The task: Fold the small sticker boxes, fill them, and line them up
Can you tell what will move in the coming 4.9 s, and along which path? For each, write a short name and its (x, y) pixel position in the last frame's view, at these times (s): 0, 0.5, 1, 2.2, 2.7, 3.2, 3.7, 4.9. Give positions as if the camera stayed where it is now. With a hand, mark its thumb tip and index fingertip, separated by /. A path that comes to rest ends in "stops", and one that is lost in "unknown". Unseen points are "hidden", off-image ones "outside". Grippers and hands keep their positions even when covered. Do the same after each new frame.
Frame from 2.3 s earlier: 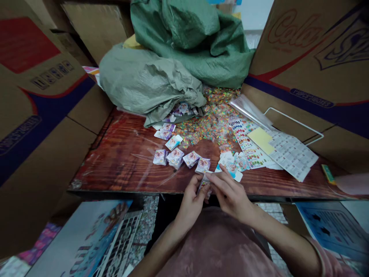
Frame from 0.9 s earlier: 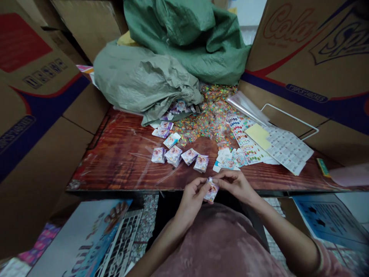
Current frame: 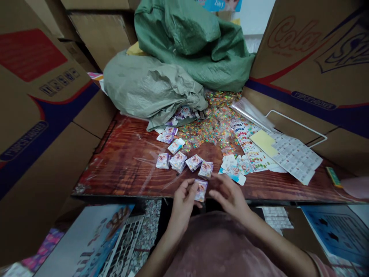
small purple sticker box: (200, 190) (188, 183) (185, 183) (185, 183) (185, 183) hidden hidden hidden
small purple sticker box: (206, 168) (207, 170) (201, 184) (204, 191) (200, 195) (188, 185) (187, 179) (186, 178)
left hand: (199, 182)/(198, 180) (199, 183)/(192, 170) (211, 186)/(204, 170) (211, 193)/(207, 180) (208, 197)/(204, 185) (191, 185)/(186, 176) (196, 182)/(182, 170) (189, 186)/(194, 183)
right hand: (212, 192)/(210, 174) (209, 180)/(210, 159) (217, 183)/(213, 172) (220, 195)/(211, 188) (215, 198)/(208, 191) (220, 183)/(216, 175) (274, 151)/(278, 146) (203, 147)/(200, 148)

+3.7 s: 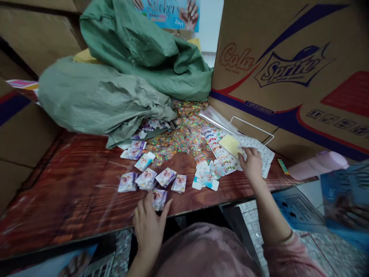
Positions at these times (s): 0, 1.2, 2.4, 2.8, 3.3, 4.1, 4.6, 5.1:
small purple sticker box: (135, 148) (135, 148) (168, 196) (180, 205) (173, 210) (176, 201) (183, 185) (193, 183)
colorful nail sticker strip: (218, 150) (218, 150) (218, 150) (214, 143) (215, 147) (216, 149) (220, 155) (221, 156)
left hand: (168, 200)/(151, 190) (159, 208)/(164, 203) (159, 193)/(168, 187) (184, 209)/(176, 196) (180, 211)/(178, 204) (190, 200)/(184, 195) (197, 184)/(192, 181) (207, 185)/(202, 183)
right hand: (239, 154)/(241, 148) (172, 161)/(170, 161) (187, 205)/(176, 204) (217, 155)/(221, 149) (218, 154)/(222, 147) (221, 153)/(222, 144) (223, 153)/(224, 149) (229, 160)/(226, 157)

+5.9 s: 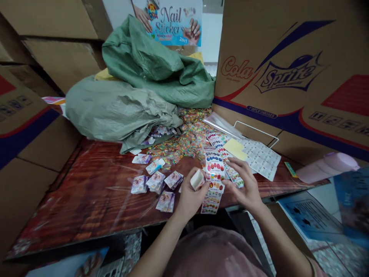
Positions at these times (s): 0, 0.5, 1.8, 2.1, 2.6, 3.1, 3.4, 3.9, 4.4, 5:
small purple sticker box: (197, 180) (198, 186) (183, 189) (188, 195) (195, 205) (192, 202) (190, 202) (191, 199) (188, 200) (187, 196)
colorful nail sticker strip: (214, 182) (218, 187) (201, 197) (202, 194) (199, 199) (194, 190) (191, 189) hidden hidden hidden
left hand: (210, 182)/(207, 181) (213, 189)/(206, 186) (200, 193)/(192, 186) (198, 189)/(197, 189) (205, 205)/(202, 205) (196, 198)/(196, 199) (194, 196)/(193, 198) (196, 194)/(195, 195) (194, 196)/(193, 195) (191, 192)/(191, 191)
right hand: (223, 180)/(225, 164) (220, 176)/(221, 177) (208, 202)/(199, 193) (211, 198)/(202, 192) (206, 202)/(202, 200) (202, 158)/(202, 159) (208, 151)/(207, 154) (197, 185)/(195, 187) (192, 192)/(193, 191) (193, 196)/(190, 197)

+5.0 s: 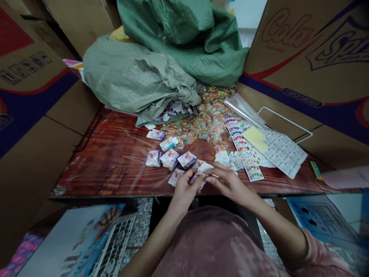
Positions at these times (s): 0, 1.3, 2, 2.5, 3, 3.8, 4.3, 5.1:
small purple sticker box: (199, 178) (206, 188) (189, 187) (176, 176) stops
colorful nail sticker strip: (244, 148) (244, 148) (244, 148) (244, 148) (239, 138) (223, 163) (223, 181) (223, 182)
left hand: (206, 174)/(204, 173) (206, 178)/(205, 180) (175, 182)/(179, 186) (164, 179)/(165, 182) (173, 180)/(171, 180) (219, 165)/(219, 169) (214, 167)/(215, 170) (223, 180)/(214, 169)
right hand: (208, 179)/(204, 179) (212, 181)/(207, 182) (190, 199)/(190, 175) (210, 155)/(209, 149) (240, 148)/(246, 140) (231, 174)/(241, 154) (233, 171)/(232, 164) (225, 167)/(224, 168)

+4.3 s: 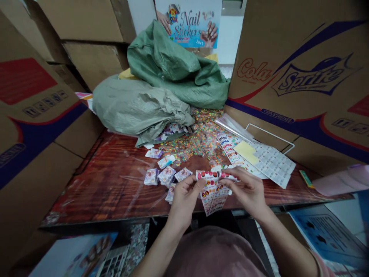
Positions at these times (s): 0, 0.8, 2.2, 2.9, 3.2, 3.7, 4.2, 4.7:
small blue sticker box: (166, 161) (166, 161) (166, 161) (168, 160) (178, 158) (193, 195) (199, 202) (195, 200)
colorful nail sticker strip: (213, 191) (214, 193) (195, 199) (209, 176) (203, 168) (202, 182) (200, 191) (197, 189)
left hand: (206, 180)/(208, 182) (216, 191)/(208, 182) (197, 191)/(191, 185) (168, 166)/(167, 159) (179, 164)/(178, 154) (194, 197)/(193, 186) (206, 203)/(202, 191) (197, 197)/(195, 193)
right hand: (223, 182)/(221, 175) (216, 179)/(216, 181) (207, 207)/(195, 197) (212, 180)/(208, 178) (206, 171)/(203, 171) (206, 185)/(201, 184) (205, 194)/(200, 196) (212, 164)/(211, 167)

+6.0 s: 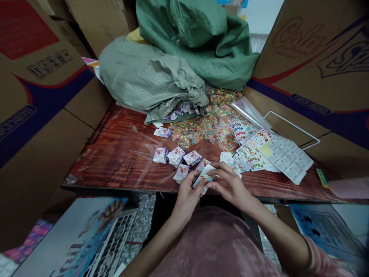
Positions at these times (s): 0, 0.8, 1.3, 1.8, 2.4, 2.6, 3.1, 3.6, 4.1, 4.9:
small blue sticker box: (203, 179) (206, 183) (208, 183) (208, 184) (213, 188) (210, 187) (208, 194) (210, 194) (205, 194) (209, 184)
left hand: (208, 177)/(206, 175) (210, 183)/(208, 180) (211, 181)/(208, 179) (213, 186)/(212, 184) (210, 182)/(213, 185) (209, 180)/(211, 184) (209, 181)/(209, 184) (211, 183)/(213, 182) (206, 182)/(207, 184) (197, 178)/(200, 186)
right hand: (210, 183)/(206, 177) (212, 181)/(217, 172) (217, 180)/(215, 175) (214, 182)/(218, 179) (214, 187)/(216, 181) (217, 183)/(214, 180) (214, 189)/(210, 187) (215, 185)/(215, 186) (207, 211)/(205, 183) (208, 193)/(210, 176)

